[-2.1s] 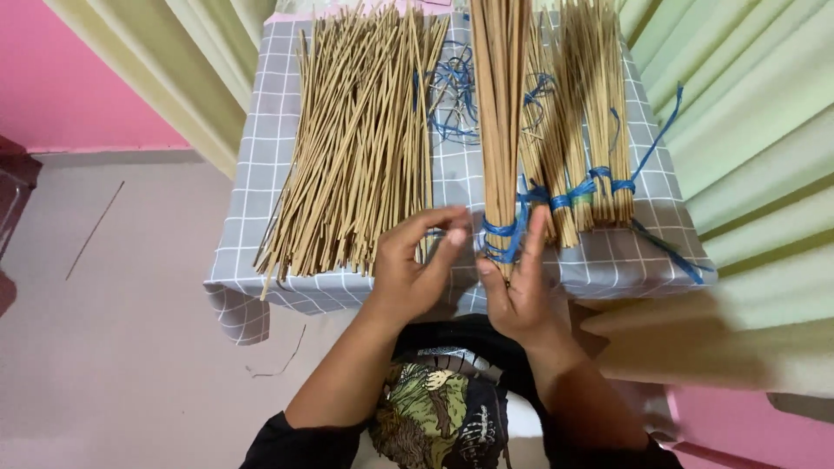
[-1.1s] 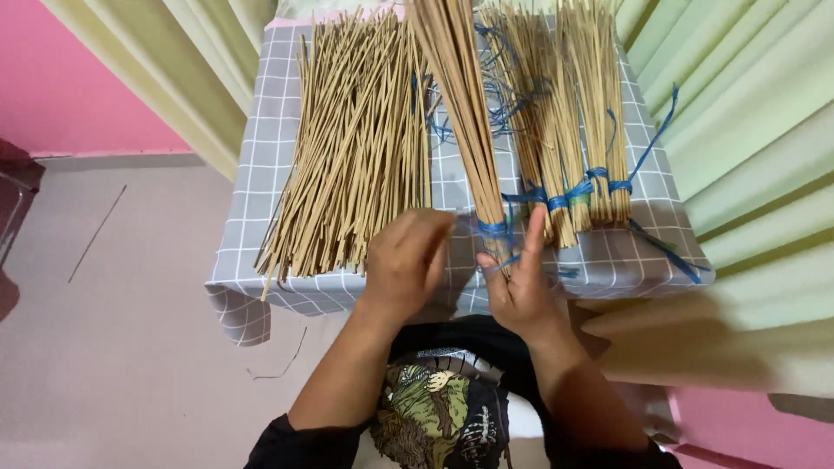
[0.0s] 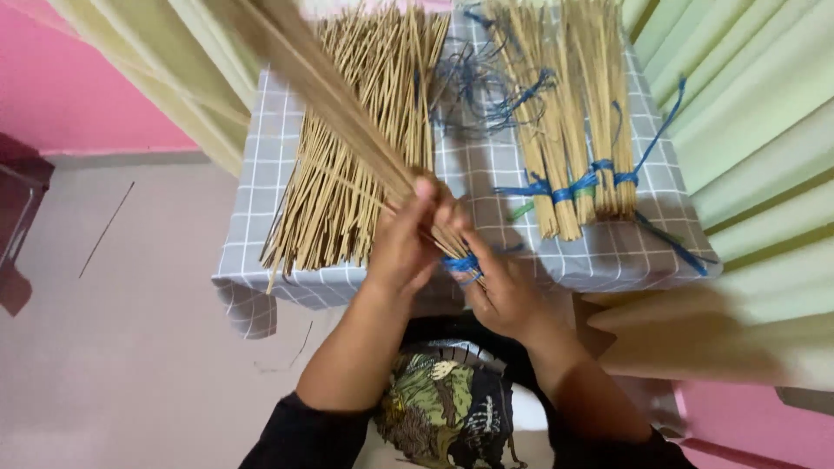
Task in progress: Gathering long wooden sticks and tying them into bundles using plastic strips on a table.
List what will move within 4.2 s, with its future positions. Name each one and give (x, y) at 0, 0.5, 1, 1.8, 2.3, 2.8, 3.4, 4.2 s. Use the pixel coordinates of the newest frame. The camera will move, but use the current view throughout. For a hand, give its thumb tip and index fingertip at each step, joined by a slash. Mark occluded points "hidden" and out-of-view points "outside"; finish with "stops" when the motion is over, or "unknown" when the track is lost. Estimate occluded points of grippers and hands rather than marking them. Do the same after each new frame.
bundle of wooden sticks: (354, 128) (186, 173) (199, 144) (370, 143) (473, 108) (564, 81) (539, 95) (499, 117)
blue plastic strip: (461, 264) (499, 260) hidden hidden hidden hidden hidden hidden
left hand: (427, 185)/(434, 200) (260, 187)/(300, 218) (333, 202)/(336, 240) (419, 197)/(424, 218) (463, 230)/(483, 223) (385, 205)/(395, 202) (350, 204)/(344, 194) (492, 217)/(490, 207)
right hand: (462, 275)/(465, 233) (533, 236)/(519, 239) (528, 20)/outside (415, 286)/(411, 299) (462, 250)/(448, 233) (500, 210)/(496, 226) (502, 210)/(499, 212) (492, 228)/(484, 222)

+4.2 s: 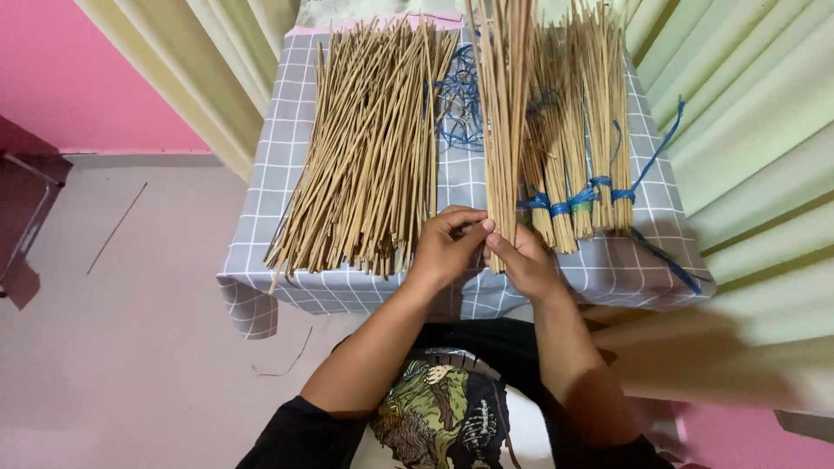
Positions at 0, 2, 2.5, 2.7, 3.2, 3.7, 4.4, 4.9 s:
bundle of wooden sticks: (503, 130) (588, 135) (591, 135) (590, 134) (595, 124) (559, 111) (495, 114) (557, 112)
right hand: (493, 237)/(486, 231) (523, 215)/(525, 213) (526, 213)/(530, 213) (527, 213)/(530, 213) (524, 211)/(528, 211) (508, 220)/(511, 222) (474, 224)/(464, 223) (507, 220)/(503, 217)

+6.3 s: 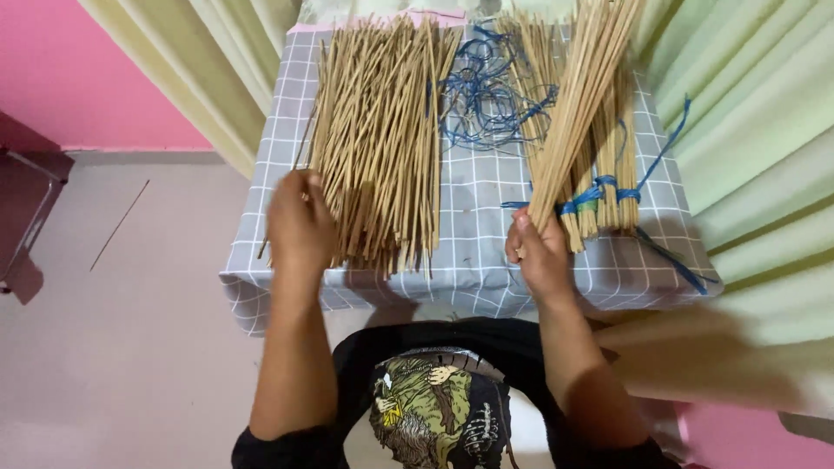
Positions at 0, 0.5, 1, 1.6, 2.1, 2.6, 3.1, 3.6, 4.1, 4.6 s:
bundle of wooden sticks: (573, 124) (536, 121) (509, 137) (578, 118) (550, 122) (513, 139) (442, 145) (454, 149) (565, 124) (543, 126)
left hand: (314, 186)/(325, 187) (330, 201)/(331, 199) (475, 238)/(483, 233) (350, 204)/(354, 193) (325, 217)/(326, 220) (477, 245)/(481, 232) (451, 236)/(462, 249) (410, 227)/(423, 230) (297, 210)/(296, 211) (313, 215)/(310, 208)
right hand: (524, 215)/(516, 215) (513, 222)/(499, 224) (482, 243)/(466, 256) (514, 220)/(504, 243) (511, 217)/(503, 240) (490, 246)/(477, 266) (459, 245)/(461, 274) (482, 244)/(482, 274) (518, 221)/(504, 238) (506, 225)/(494, 244)

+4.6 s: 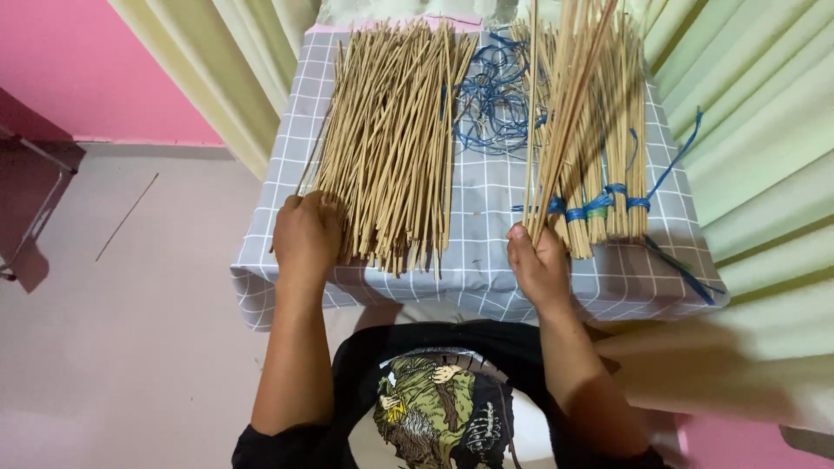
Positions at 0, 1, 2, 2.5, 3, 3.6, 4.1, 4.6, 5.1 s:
bundle of wooden sticks: (558, 130) (587, 136) (533, 136) (466, 145) (574, 130) (535, 131) (417, 145) (487, 107) (365, 134)
left hand: (327, 209)/(324, 203) (350, 197)/(364, 195) (467, 253)/(473, 241) (466, 251)/(474, 263) (284, 190)/(288, 193) (374, 226)/(372, 217) (437, 239)/(451, 250) (281, 220)/(280, 209) (300, 210)/(290, 200)
right hand: (518, 226)/(504, 245) (530, 227)/(515, 240) (510, 247)/(479, 260) (477, 267)/(469, 286) (528, 227)/(514, 246) (525, 239)/(503, 246) (472, 269)/(465, 290) (489, 203)/(496, 171) (412, 222)/(400, 185)

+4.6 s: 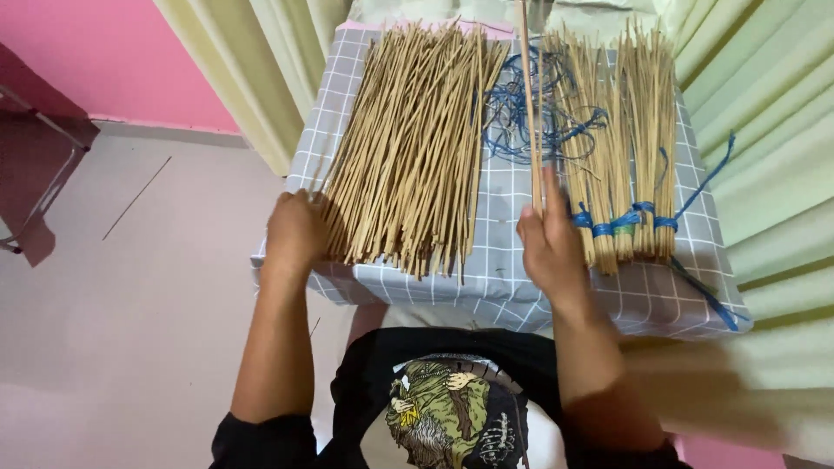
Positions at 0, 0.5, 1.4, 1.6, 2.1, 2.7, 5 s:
bundle of wooden sticks: (533, 117) (407, 135) hidden hidden hidden hidden hidden
bundle of wooden sticks: (571, 150) (571, 150) (571, 150) (571, 150) (571, 150) (570, 165) outside
blue plastic strip: (581, 219) (581, 219) (581, 219) (581, 219) (581, 219) (572, 233) outside
left hand: (308, 215)/(306, 203) (329, 206)/(319, 195) (402, 191)/(355, 161) (379, 191)/(369, 162) (367, 180)/(341, 166) (385, 240)/(372, 213) (439, 282)/(446, 258)
right hand: (528, 213)/(535, 181) (448, 227)/(436, 188) (441, 220)/(454, 211) (439, 223)/(448, 217) (597, 231)/(613, 223) (560, 271)/(578, 252) outside

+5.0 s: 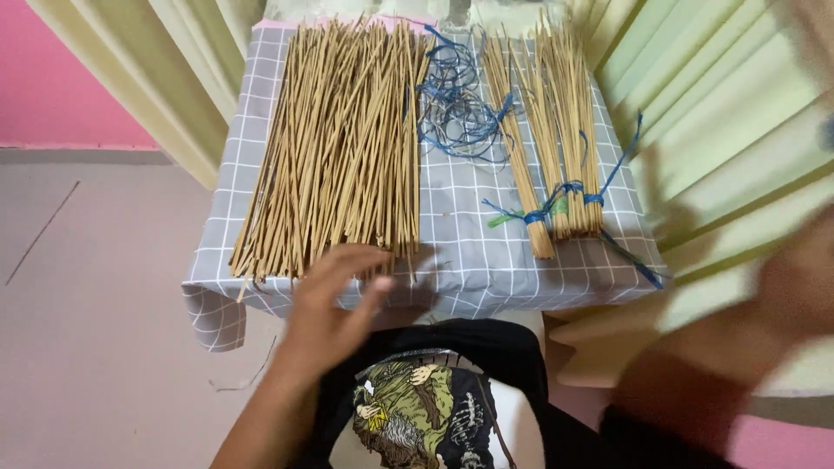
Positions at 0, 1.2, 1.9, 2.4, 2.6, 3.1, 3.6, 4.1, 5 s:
bundle of wooden sticks: (814, 78) (497, 149) (413, 169) (245, 167) (231, 194) (152, 253) (164, 237) (345, 168) (471, 116)
blue plastic strip: (827, 133) (478, 239) (461, 273) (433, 276) (435, 263) (633, 78) hidden hidden hidden
left hand: (383, 284)/(388, 258) (468, 248)/(469, 236) (464, 231)/(459, 229) (349, 198)/(371, 237) (314, 203)/(348, 239) (175, 225)/(225, 250) (241, 222)/(275, 254) (378, 181)/(383, 236) (411, 206)/(420, 223)
right hand: (798, 211)/(815, 186) (461, 275)/(449, 268) (468, 316)/(449, 308) (436, 316)/(448, 239) (486, 284)/(460, 237) (656, 66)/(631, 54) unknown

